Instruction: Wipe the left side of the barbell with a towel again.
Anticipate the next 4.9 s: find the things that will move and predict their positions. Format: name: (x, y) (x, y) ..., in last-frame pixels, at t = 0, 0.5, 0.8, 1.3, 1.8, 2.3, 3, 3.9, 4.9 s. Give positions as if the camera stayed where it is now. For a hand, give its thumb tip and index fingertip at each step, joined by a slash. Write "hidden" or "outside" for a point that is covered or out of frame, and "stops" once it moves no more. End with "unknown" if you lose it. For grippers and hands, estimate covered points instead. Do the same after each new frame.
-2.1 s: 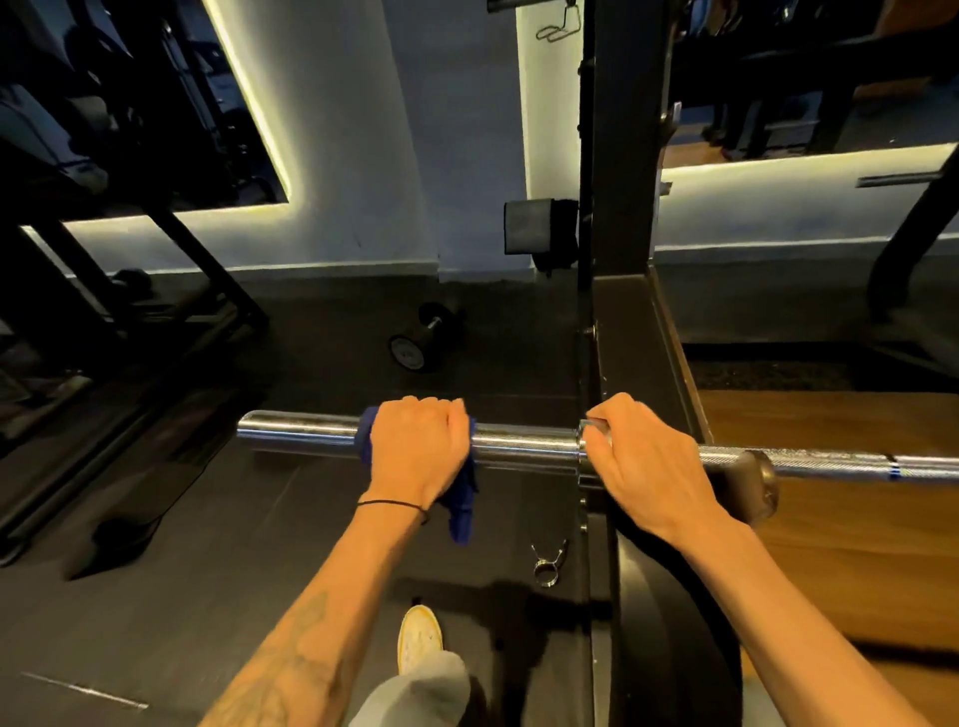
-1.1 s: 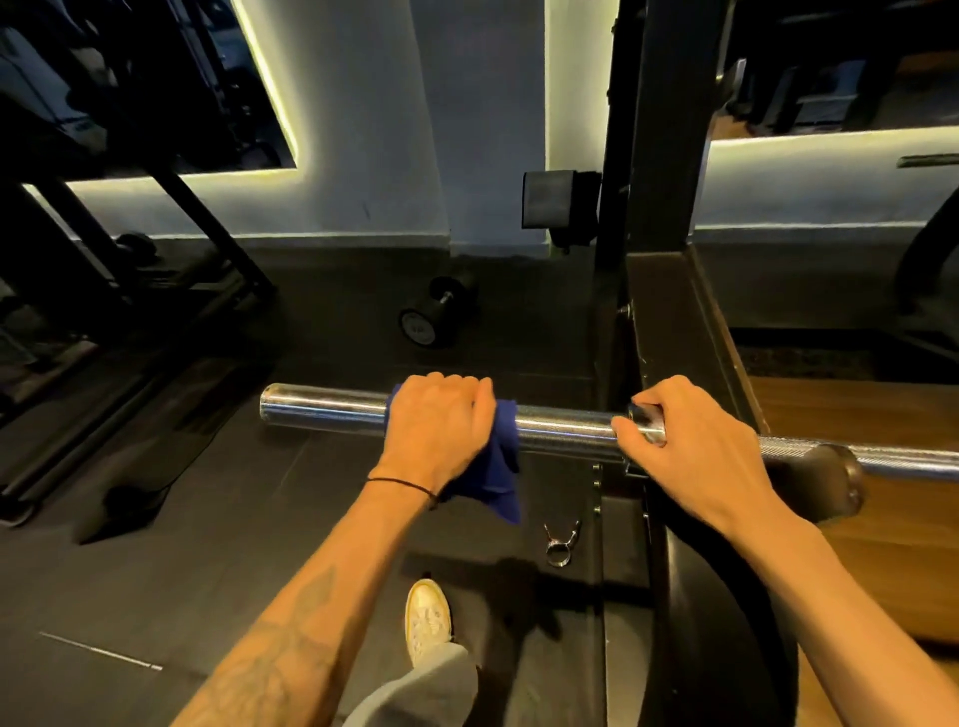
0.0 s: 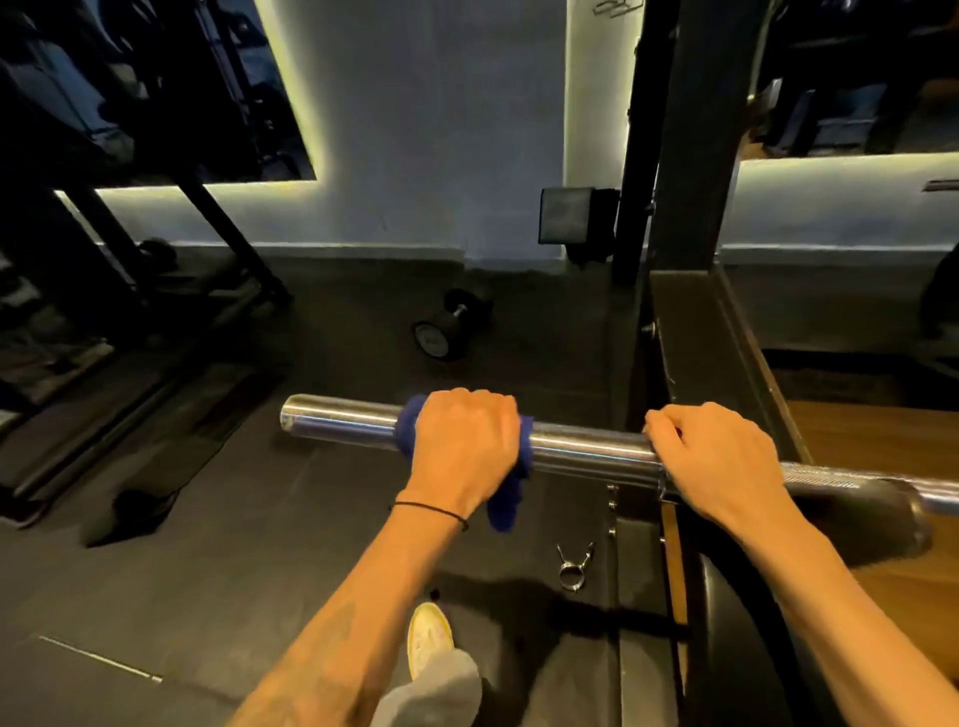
blue towel: (482, 450) (429, 452) (472, 451) (516, 470) (481, 461) (441, 456) (468, 458) (509, 461) (437, 444)
chrome barbell: (644, 457) (644, 459) (629, 457) (634, 458) (630, 457) (642, 452) (633, 459) (627, 457) (620, 457)
left hand: (502, 422)/(496, 428) (425, 403)/(416, 412) (509, 427)/(486, 432) (557, 429)/(537, 438) (514, 425)/(504, 429) (437, 432)/(428, 428) (472, 407)/(464, 390) (547, 436)/(523, 435) (434, 413)/(423, 406)
right hand: (655, 410)/(660, 451) (666, 426)/(655, 437) (656, 421)/(645, 431) (641, 430)/(643, 422) (655, 425)/(647, 441) (654, 407)/(656, 415) (655, 448)/(664, 441) (659, 478)/(652, 431) (656, 480)/(660, 433)

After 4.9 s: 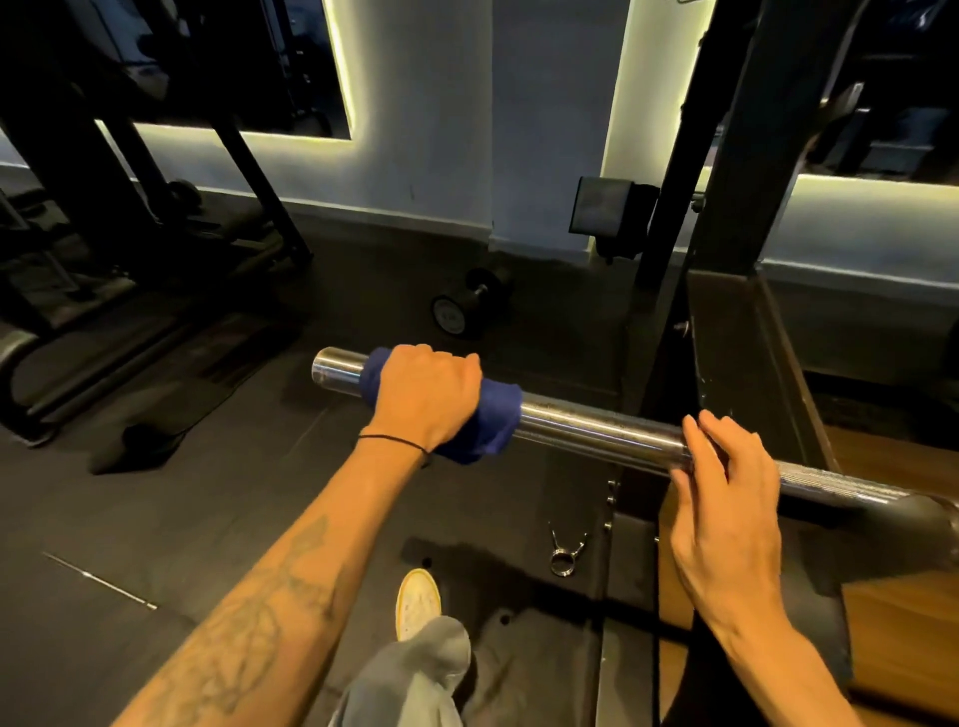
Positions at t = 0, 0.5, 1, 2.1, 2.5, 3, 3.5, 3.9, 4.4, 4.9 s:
blue towel: (465, 411) (528, 433) (434, 408) (497, 428) (495, 430) (484, 421) (392, 399) (454, 420) (420, 410) (457, 421)
chrome barbell: (650, 445) (649, 448) (638, 440) (645, 444) (646, 444) (639, 443) (628, 440) (616, 445) (619, 442) (680, 456)
left hand: (466, 380)/(455, 372) (552, 427)/(536, 398) (443, 356)/(421, 381) (527, 403)/(517, 403) (508, 390)/(492, 393) (507, 401)/(495, 397) (397, 360)/(389, 357) (478, 410)/(465, 403) (427, 365)/(410, 384) (477, 397)/(468, 403)
right hand: (685, 471)/(695, 426) (648, 385)/(653, 408) (657, 404)/(677, 446) (685, 362)/(683, 386) (663, 409)/(666, 422) (664, 435)/(674, 428) (676, 484)/(684, 447) (643, 369)/(658, 384) (642, 409)/(630, 390) (680, 426)/(677, 404)

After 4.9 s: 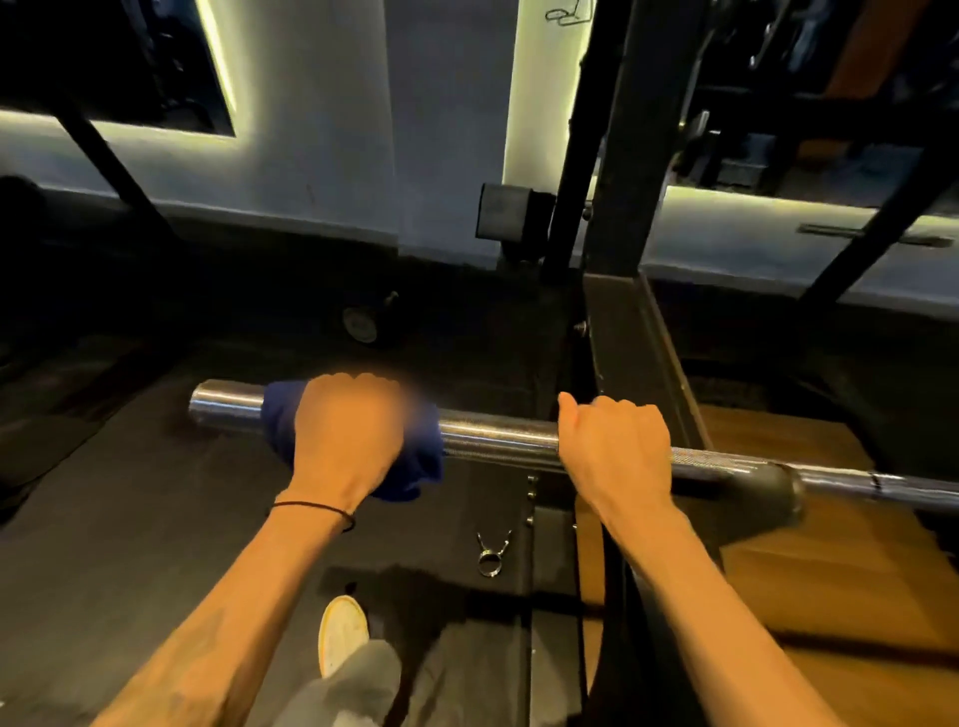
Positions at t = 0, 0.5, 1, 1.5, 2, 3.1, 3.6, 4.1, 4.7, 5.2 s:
blue towel: (367, 438) (496, 456) (426, 446) (395, 444) (280, 426) (277, 427) (324, 430) (375, 435) (339, 432) (311, 426)
chrome barbell: (584, 450) (600, 450) (593, 451) (566, 445) (538, 438) (516, 439) (511, 438) (510, 436) (495, 439) (500, 435)
left hand: (387, 411)/(377, 418) (517, 412)/(499, 417) (459, 425)/(443, 431) (394, 389)/(377, 414) (275, 370)/(265, 380) (269, 378)/(258, 394) (329, 392)/(314, 405) (416, 411)/(404, 415) (378, 415)/(365, 416) (305, 373)/(288, 407)
right hand: (583, 421)/(579, 401) (567, 457)/(588, 422) (543, 401)/(545, 390) (537, 436)/(519, 384) (514, 442)/(540, 424) (486, 403)/(519, 441) (487, 428)/(516, 428) (488, 445)/(522, 414) (483, 391)/(496, 416) (462, 429)/(443, 370)

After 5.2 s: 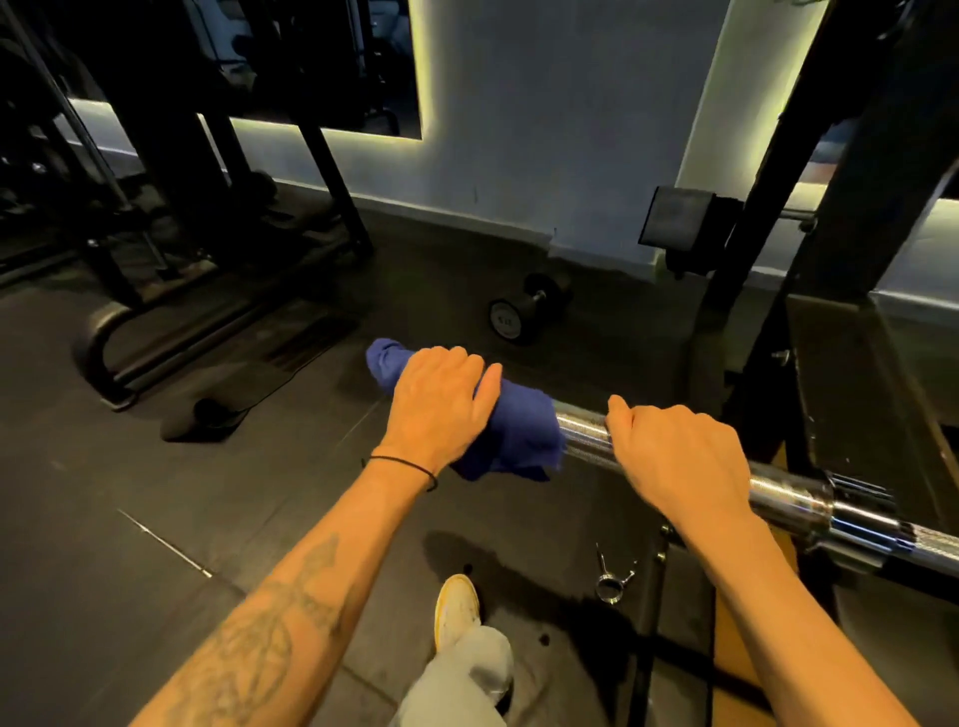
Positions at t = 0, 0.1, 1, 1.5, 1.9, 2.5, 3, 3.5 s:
blue towel: (491, 415) (464, 414) (494, 421) (481, 416) (515, 426) (531, 439) stops
chrome barbell: (686, 465) (682, 464) (688, 469) (694, 470) (727, 483) (756, 489) (773, 494) (774, 496)
left hand: (495, 364)/(473, 392) (468, 351)/(449, 383) (519, 406)/(512, 405) (491, 390)/(488, 387) (616, 448)/(597, 442) (620, 431)/(620, 414) stops
right hand: (640, 448)/(629, 382) (637, 443)/(635, 410) (600, 460)/(642, 428) (602, 472)/(639, 432) (617, 487)/(641, 434) (635, 484)/(643, 444) (641, 483)/(643, 440) (646, 500)/(647, 448)

